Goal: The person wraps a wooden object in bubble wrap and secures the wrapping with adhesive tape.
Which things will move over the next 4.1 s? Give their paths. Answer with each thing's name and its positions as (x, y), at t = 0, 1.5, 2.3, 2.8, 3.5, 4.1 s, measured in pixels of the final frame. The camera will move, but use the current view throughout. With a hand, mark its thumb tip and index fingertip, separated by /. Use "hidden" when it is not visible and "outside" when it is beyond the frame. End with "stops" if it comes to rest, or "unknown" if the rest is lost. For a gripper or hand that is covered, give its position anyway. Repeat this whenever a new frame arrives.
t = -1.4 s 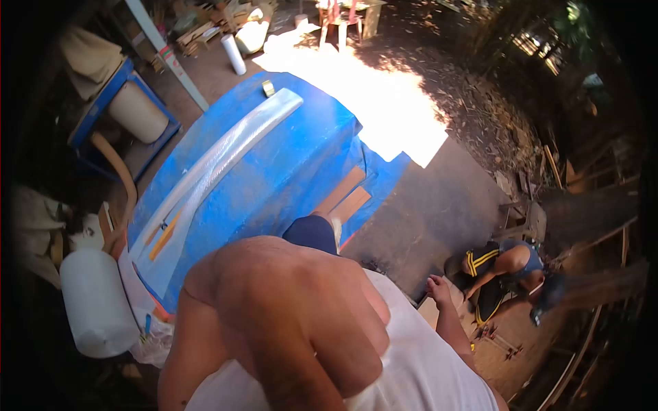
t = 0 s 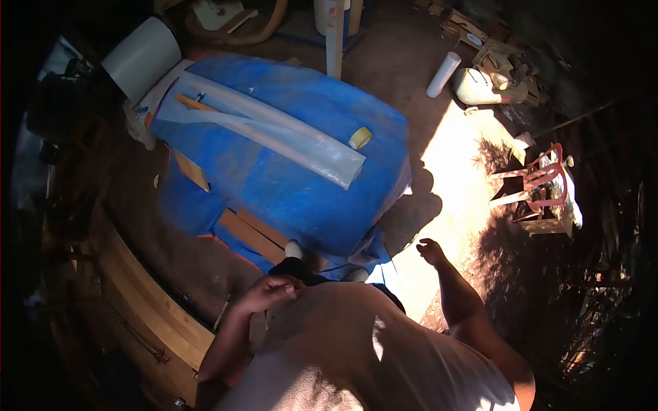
long folded bubble wrap sheet: (269, 125) (266, 129) (284, 126) (285, 127) (286, 128) (298, 127)
long wooden piece with metal fitting: (197, 105) (197, 105) (197, 105) (197, 105) (232, 88) (253, 81)
left hand: (294, 290)/(302, 289) (352, 172)/(352, 169) (354, 180)/(353, 170) (323, 169)/(328, 175) (320, 162)/(322, 174) (326, 157)/(331, 159)
right hand: (414, 247)/(418, 243) (355, 169)/(353, 172) (370, 157)/(375, 150) (366, 138)/(363, 129) (366, 140)/(363, 132) (368, 132)/(365, 133)

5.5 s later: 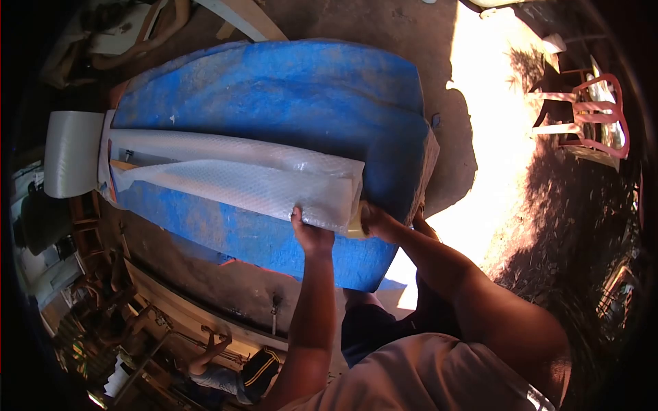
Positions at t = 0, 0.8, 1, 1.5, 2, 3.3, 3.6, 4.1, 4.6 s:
roll of clear packing tape: (356, 222) (335, 239) (332, 238) (328, 243) (352, 203) (358, 150) (359, 151) (348, 143) (318, 267)
long folded bubble wrap sheet: (239, 175) (240, 172) (240, 171) (238, 171) (237, 172) (235, 174) (229, 175) (213, 185) (223, 186)
long wooden piece with metal fitting: (123, 165) (129, 174) (127, 177) (128, 179) (129, 177) (143, 170) (146, 164) (138, 164) (133, 175)
left hand: (294, 207)/(305, 191) (304, 205)/(323, 192) (309, 202)/(324, 199) (316, 205)/(328, 205) (321, 208)/(324, 206) (354, 190)/(350, 165) (358, 191)/(351, 169) (344, 207)/(336, 154) (347, 202)/(340, 140)
right hand: (355, 222)/(351, 211) (333, 243)/(332, 229) (327, 242)/(326, 230) (326, 256)/(330, 245) (344, 223)/(347, 216) (350, 169)/(352, 163) (349, 172)/(353, 164) (362, 184)/(355, 164) (332, 259)/(321, 254)

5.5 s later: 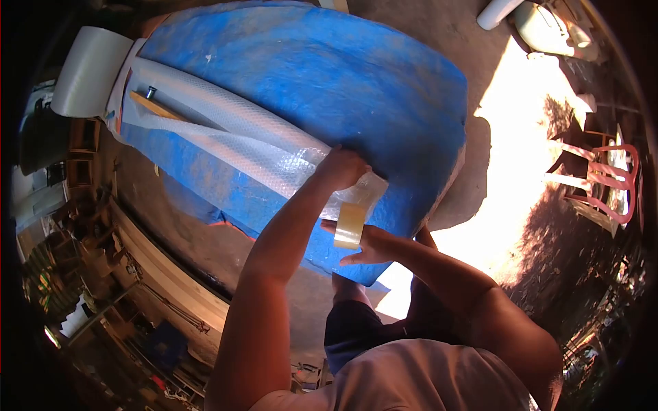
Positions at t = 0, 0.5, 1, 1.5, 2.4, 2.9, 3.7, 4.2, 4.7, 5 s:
roll of clear packing tape: (350, 225) (377, 166) (374, 171) (378, 170) stops
long folded bubble wrap sheet: (247, 136) (244, 141) (228, 142) (254, 90) stops
blue utility knife: hidden hidden hidden hidden (109, 117) (109, 117) (109, 117) (114, 125) (132, 194) (187, 282)
left hand: (372, 177)/(363, 173) (350, 173)/(355, 163) (367, 221)/(355, 195) (349, 250)/(334, 225) (269, 342)/(271, 340) (171, 309)/(173, 305) (106, 204)/(109, 204) (109, 203)/(113, 203) (106, 171)/(109, 172) (117, 190)/(121, 188)
right hand: (342, 262)/(327, 232) (365, 187)/(367, 152) (364, 187)/(371, 166) (380, 193)/(388, 175) (188, 270)/(192, 260) (260, 215)/(279, 206) (105, 128)/(105, 124) (114, 130)/(114, 124) (123, 204)/(132, 206) (176, 287)/(183, 288)

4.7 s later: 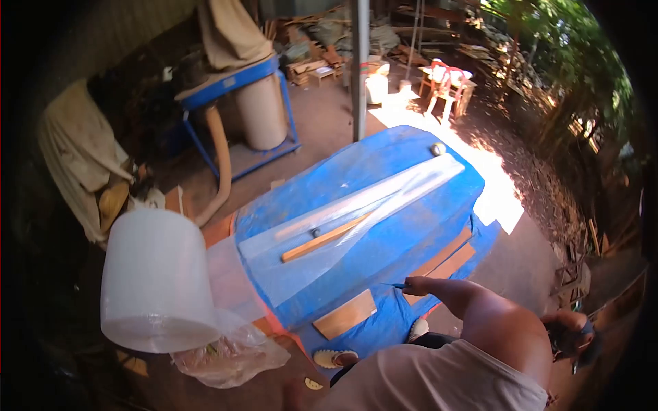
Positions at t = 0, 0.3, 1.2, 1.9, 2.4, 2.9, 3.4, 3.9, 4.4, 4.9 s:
roll of clear packing tape: (438, 149) (438, 149) (438, 149) (438, 147) (429, 143) (424, 138) (469, 179) (473, 195) (400, 158) (407, 159)
blue utility knife: (396, 286) (482, 289) (510, 189) (447, 154) (445, 155) (443, 150) stops
left hand: (297, 378)/(299, 379) (361, 336)/(358, 338) (458, 167)/(452, 172) (440, 146)/(438, 147) (434, 145)/(432, 145) (427, 139)/(424, 139) (476, 181)/(470, 183) (474, 198)/(468, 198) (460, 298)/(457, 304) (348, 260)/(346, 262)
right hand: (402, 293)/(407, 288) (487, 296)/(488, 294) (514, 188)/(514, 191) (453, 147)/(450, 146) (451, 148)/(448, 148) (444, 152)/(439, 150) (457, 162)/(447, 152) (480, 193)/(469, 194) (403, 162)/(401, 158) (378, 222)/(361, 215)

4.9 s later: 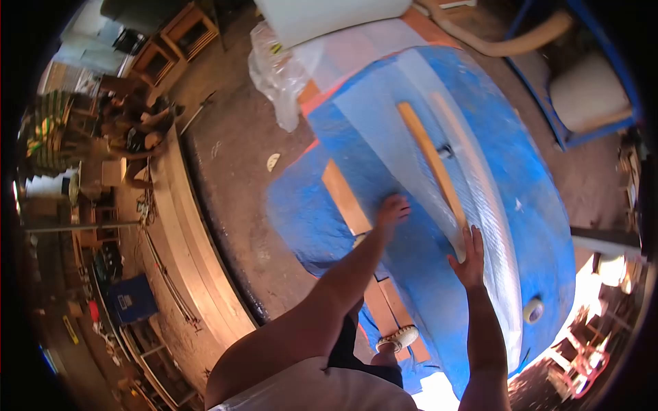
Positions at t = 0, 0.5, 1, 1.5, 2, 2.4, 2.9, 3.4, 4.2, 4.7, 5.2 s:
long folded bubble wrap sheet: (468, 211) (465, 185) (420, 211) (421, 241) (424, 252) (418, 241) (407, 224) (403, 225) (412, 225) (422, 252) (409, 240)
long wooden piece with metal fitting: (434, 162) (432, 155) (392, 195) (373, 208) stops
left hand: (402, 202)/(401, 199) (408, 149)/(410, 156) (388, 167)/(379, 183) (378, 173)/(374, 184) (380, 149)/(380, 136) (350, 113)/(329, 104) (330, 105)/(318, 102) (312, 106)/(310, 112) (309, 104)/(311, 107) (298, 109)/(302, 110) (294, 114)/(299, 107)
right hand: (454, 257)/(468, 230) (437, 182)/(444, 178) (402, 216)/(401, 214) (422, 249)/(427, 239) (431, 236)/(435, 235) (432, 240)/(438, 239) (433, 239)/(439, 239) (433, 236)/(440, 234) (386, 193)/(395, 188) (385, 186)/(388, 184) (393, 185)/(391, 180)

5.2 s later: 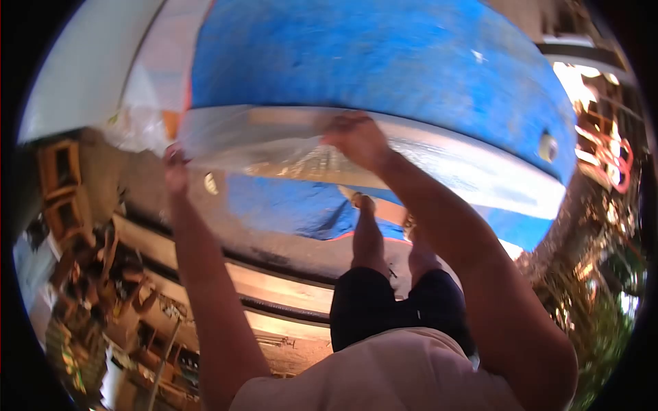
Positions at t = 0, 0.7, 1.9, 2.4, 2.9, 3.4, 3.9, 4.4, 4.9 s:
long folded bubble wrap sheet: (386, 152) (367, 150) (354, 148) (368, 143) (394, 158) (410, 159) (481, 167) (502, 184) (522, 191)
left hand: (178, 155)/(175, 144) (196, 150)/(199, 147) (186, 132)/(191, 132) (190, 156)/(195, 146) (180, 151)/(188, 142) (178, 154)/(178, 154) (478, 147)/(483, 136) (495, 173)/(497, 165) (504, 199)/(518, 182)
right hand: (333, 144)/(326, 141) (326, 156)/(328, 149) (252, 182)/(252, 179) (253, 117)/(251, 114) (359, 169)/(359, 133) (438, 163)/(438, 156) (444, 180)/(441, 176) (503, 202)/(505, 189) (526, 220)/(523, 218)

